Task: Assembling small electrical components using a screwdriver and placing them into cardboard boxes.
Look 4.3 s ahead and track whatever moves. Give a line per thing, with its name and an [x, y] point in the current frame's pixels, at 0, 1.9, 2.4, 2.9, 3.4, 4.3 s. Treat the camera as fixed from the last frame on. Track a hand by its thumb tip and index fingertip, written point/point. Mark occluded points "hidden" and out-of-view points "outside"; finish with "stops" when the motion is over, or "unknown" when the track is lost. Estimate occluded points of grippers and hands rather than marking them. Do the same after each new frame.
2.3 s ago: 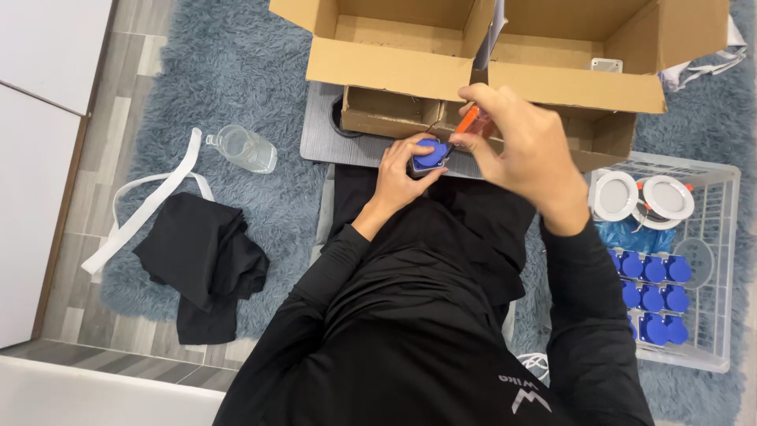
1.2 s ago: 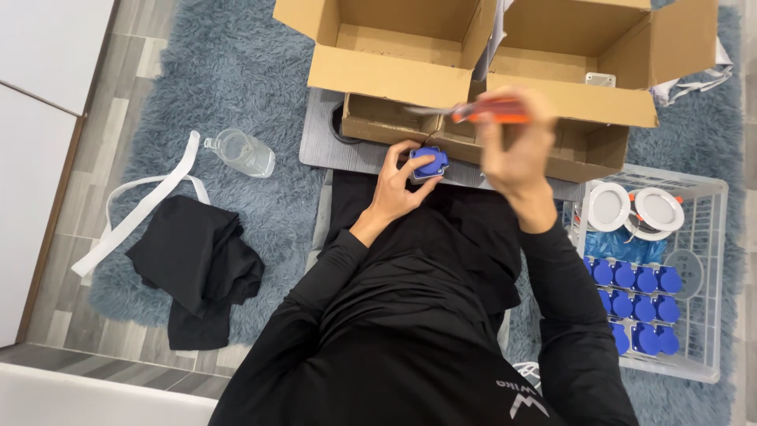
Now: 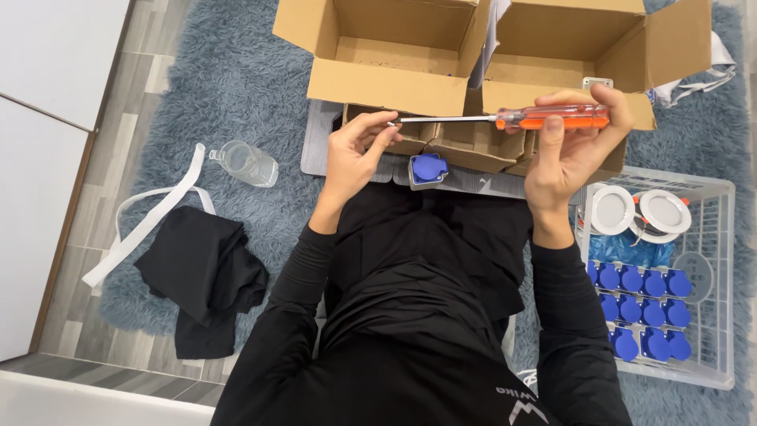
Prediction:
orange-handled screwdriver: [511, 118] hidden [459, 110] [458, 114] [456, 113] [454, 126]
left hand: [395, 135]/[396, 116] [431, 195]/[425, 177] [429, 192]/[425, 174] stops

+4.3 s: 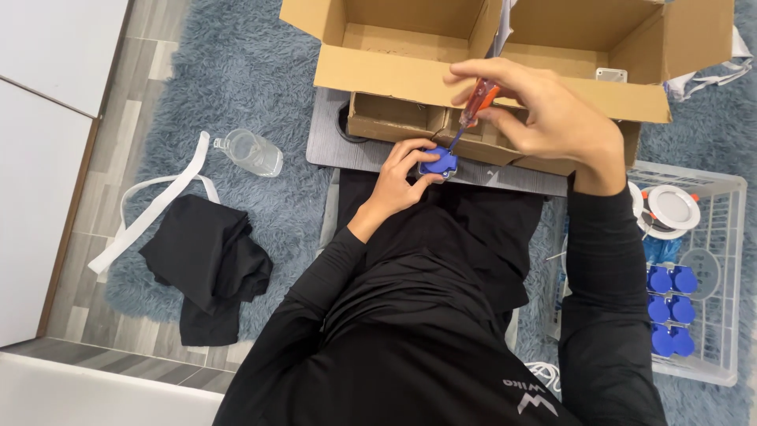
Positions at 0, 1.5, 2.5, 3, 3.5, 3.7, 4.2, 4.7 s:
orange-handled screwdriver: [472, 112] [472, 109] [484, 100] [481, 105] [480, 102] [480, 108] [488, 99] [457, 111]
right hand: [485, 119]/[458, 67] [475, 116]/[460, 51] [459, 84]/[475, 53] [479, 112]/[472, 44] [483, 114]/[465, 53] [478, 116]/[470, 64] [490, 86]/[518, 41] [457, 117]/[463, 96]

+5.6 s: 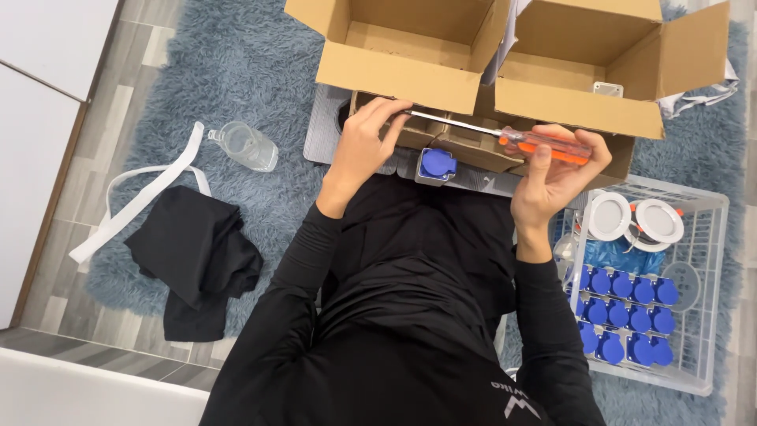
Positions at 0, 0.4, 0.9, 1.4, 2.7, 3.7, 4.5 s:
orange-handled screwdriver: [511, 138] [519, 140] [529, 148] [459, 167] [442, 145] [444, 136] [447, 132]
left hand: [407, 115]/[414, 102] [408, 120]/[414, 114] [408, 158]/[421, 145] [456, 173]/[472, 145] [449, 154]/[455, 118] [453, 132]/[468, 104] [458, 137]/[471, 106]
right hand: [548, 146]/[586, 132] [561, 146]/[598, 131] [559, 145]/[607, 121] [437, 166]/[471, 132] [425, 186]/[438, 167] stops

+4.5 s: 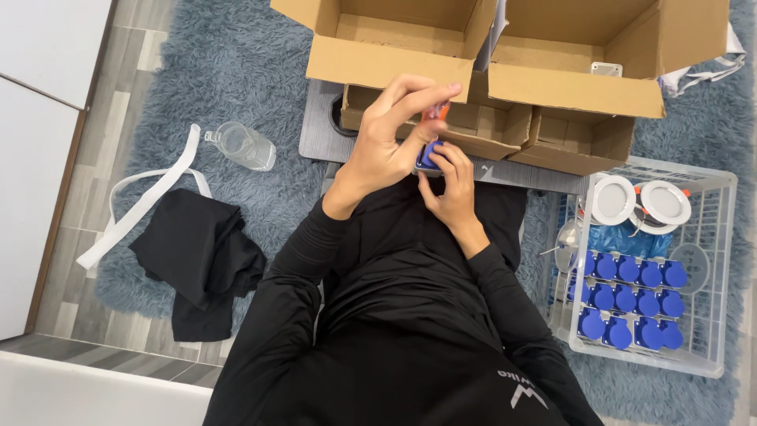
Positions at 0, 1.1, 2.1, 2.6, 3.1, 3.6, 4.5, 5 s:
orange-handled screwdriver: [435, 121] [434, 120] [435, 121] [433, 126] [432, 128] [430, 130] [351, 93] [378, 97]
left hand: [447, 125]/[457, 92] [441, 124]/[458, 91] [444, 126]/[456, 91] [438, 126]/[459, 97] [439, 134]/[458, 103] [445, 143]/[453, 100] [368, 97]/[304, 59] [390, 101]/[358, 81]

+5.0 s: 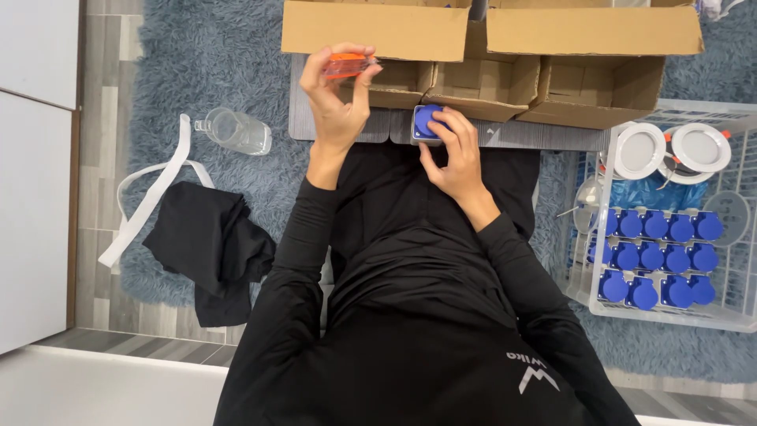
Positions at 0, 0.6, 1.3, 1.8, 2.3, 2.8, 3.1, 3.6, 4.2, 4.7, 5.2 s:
orange-handled screwdriver: [360, 65] [341, 70] [329, 121] [334, 130] [320, 127] [313, 105] [331, 89] [370, 73] [396, 70] [415, 73] [413, 81]
left hand: [376, 67]/[333, 50] [358, 71]/[306, 56] [330, 120]/[233, 89] [337, 129]/[244, 94] [330, 126]/[227, 81] [332, 102]/[235, 52] [352, 89]/[277, 28] [394, 77]/[346, 24] [422, 78]/[380, 3] [424, 56]/[428, 14] [418, 56]/[421, 13]
right hand: [423, 144]/[431, 123] [422, 145]/[430, 123] [463, 140]/[445, 115] [442, 143]/[444, 135] [412, 163]/[418, 139] [412, 135]/[413, 132] [413, 140]/[420, 141] [419, 141]/[433, 155] [419, 143]/[434, 155] stops

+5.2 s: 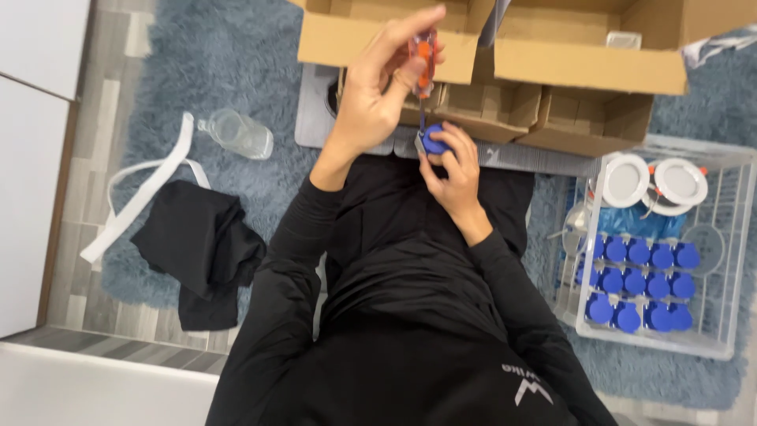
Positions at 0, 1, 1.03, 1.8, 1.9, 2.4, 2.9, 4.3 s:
left hand: [429, 60]/[436, 20] [444, 63]/[453, 12] [441, 61]/[452, 10] [460, 74]/[462, 24] [447, 60]/[457, 17] [440, 50]/[452, 10] [437, 51]/[455, 14] [446, 61]/[450, 17]

